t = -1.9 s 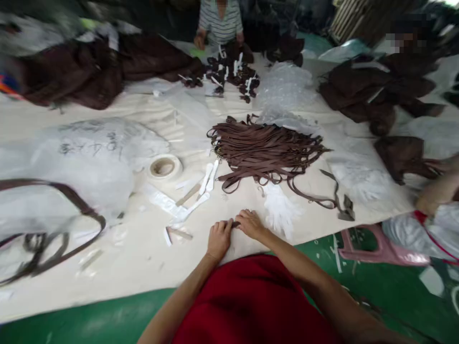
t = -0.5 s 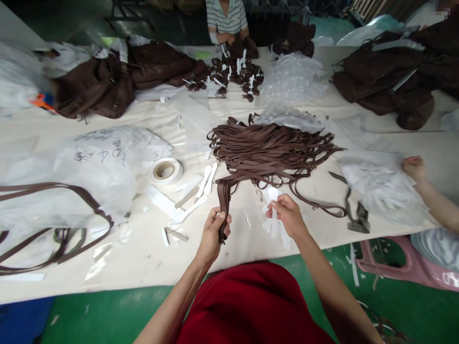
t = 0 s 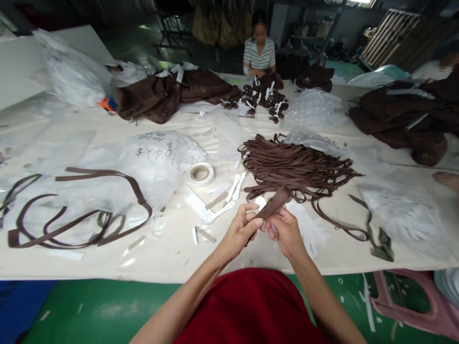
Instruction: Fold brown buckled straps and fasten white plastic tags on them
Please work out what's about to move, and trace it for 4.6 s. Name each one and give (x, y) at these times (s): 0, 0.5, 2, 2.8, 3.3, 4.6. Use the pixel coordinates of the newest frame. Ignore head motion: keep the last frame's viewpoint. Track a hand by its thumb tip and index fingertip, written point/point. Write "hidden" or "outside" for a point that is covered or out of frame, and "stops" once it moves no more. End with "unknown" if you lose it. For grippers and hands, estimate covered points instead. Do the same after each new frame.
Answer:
brown buckled strap: (268, 210) (239, 215) (247, 208) (251, 210) (242, 219) hidden
white plastic tag: (260, 204) (229, 213) (238, 215) (242, 217) (241, 224) hidden
left hand: (263, 220)/(260, 211) (230, 223)/(231, 222) (234, 215)/(236, 212) (234, 218)/(242, 216) (233, 223)/(238, 223) unknown
right hand: (265, 214)/(266, 218) (234, 229)/(236, 235) (239, 213)/(239, 220) (243, 217)/(240, 223) (248, 215)/(244, 214) (311, 71)/(309, 76)

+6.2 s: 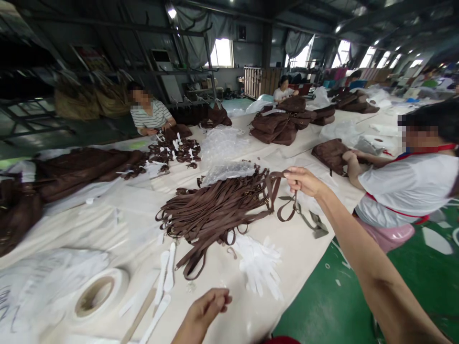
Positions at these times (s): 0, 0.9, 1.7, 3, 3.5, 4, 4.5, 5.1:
brown buckled strap: (278, 187) (127, 335) (35, 342) (125, 299) (213, 312) (202, 334) (201, 343) (200, 343)
left hand: (225, 297)/(230, 298) (121, 314)/(150, 301) outside (85, 341)/(108, 327) outside outside outside/(181, 343) outside/(187, 343)
right hand: (280, 177)/(288, 179) (159, 304)/(158, 247) (19, 226)/(42, 228) (210, 226)/(218, 214) (259, 294)/(256, 290) outside/(222, 306) (231, 342)/outside outside

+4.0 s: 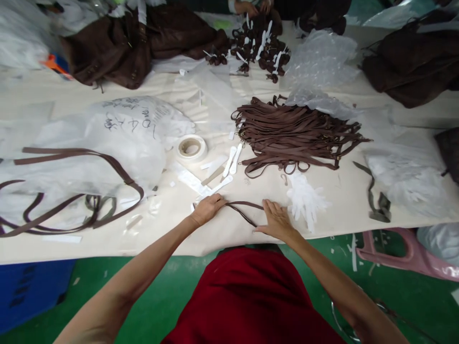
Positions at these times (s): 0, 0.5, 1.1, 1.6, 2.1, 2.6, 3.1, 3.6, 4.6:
brown buckled strap: (244, 206) (242, 210) (242, 210) (238, 211) (240, 211) (240, 207) (241, 199) (255, 199) (291, 200)
white plastic tag: hidden hidden hidden hidden hidden hidden hidden (301, 194) (283, 195)
left hand: (221, 205)/(227, 205) (224, 202)/(228, 202) (231, 203)/(231, 205) (234, 207)/(234, 209) (242, 227)/(236, 205) (234, 213)/(237, 203) (232, 205)/(233, 205) (255, 206)/(252, 208) (290, 212)/(285, 211)
right hand: (256, 228)/(261, 202) (261, 222)/(247, 222) (248, 216)/(251, 218) (247, 212)/(247, 214) (248, 211)/(246, 214) (252, 209)/(245, 209) (273, 203)/(270, 201) (296, 196)/(296, 197) (290, 205)/(287, 208)

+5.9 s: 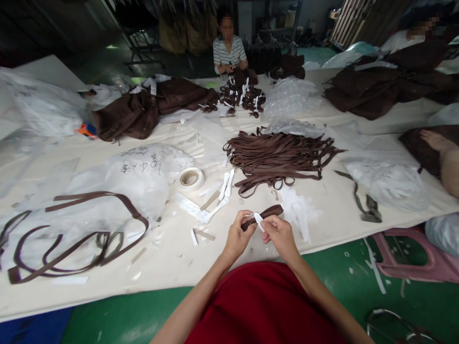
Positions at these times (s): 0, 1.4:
brown buckled strap: (263, 217) (275, 232)
white plastic tag: (259, 221) (276, 231)
left hand: (255, 225)/(253, 217) (271, 237)/(273, 229)
right hand: (260, 220)/(262, 227) (281, 219)/(276, 220)

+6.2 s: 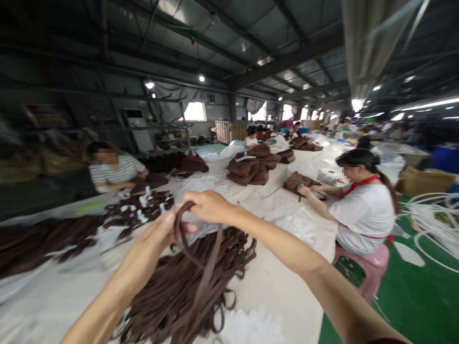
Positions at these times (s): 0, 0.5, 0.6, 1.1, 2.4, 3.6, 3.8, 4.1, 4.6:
brown buckled strap: (188, 222) (163, 233) (157, 236) (133, 271) outside outside outside outside outside
left hand: (175, 215)/(186, 209) (162, 245)/(166, 240) (154, 254)/(162, 244) (129, 302)/(150, 289) outside outside outside outside outside
right hand: (189, 209)/(186, 213) (164, 210)/(163, 211) (160, 216)/(159, 215) (117, 238)/(137, 241) outside outside outside outside outside

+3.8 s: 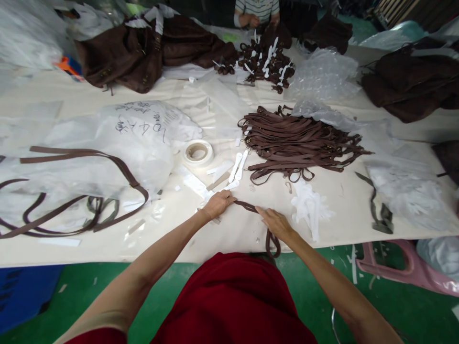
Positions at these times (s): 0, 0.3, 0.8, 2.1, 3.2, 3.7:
brown buckled strap: (252, 209) (256, 215) (247, 212) (250, 209) (283, 194) (288, 194)
left hand: (232, 201)/(235, 201) (233, 200)/(235, 201) (239, 206)/(239, 208) (241, 210)/(244, 207) (285, 199)/(278, 201) (290, 200)/(282, 202)
right hand: (266, 219)/(258, 212) (268, 222)/(259, 224) (260, 216)/(259, 218) (278, 207)/(275, 205) (317, 204)/(313, 204) (298, 202)/(299, 200)

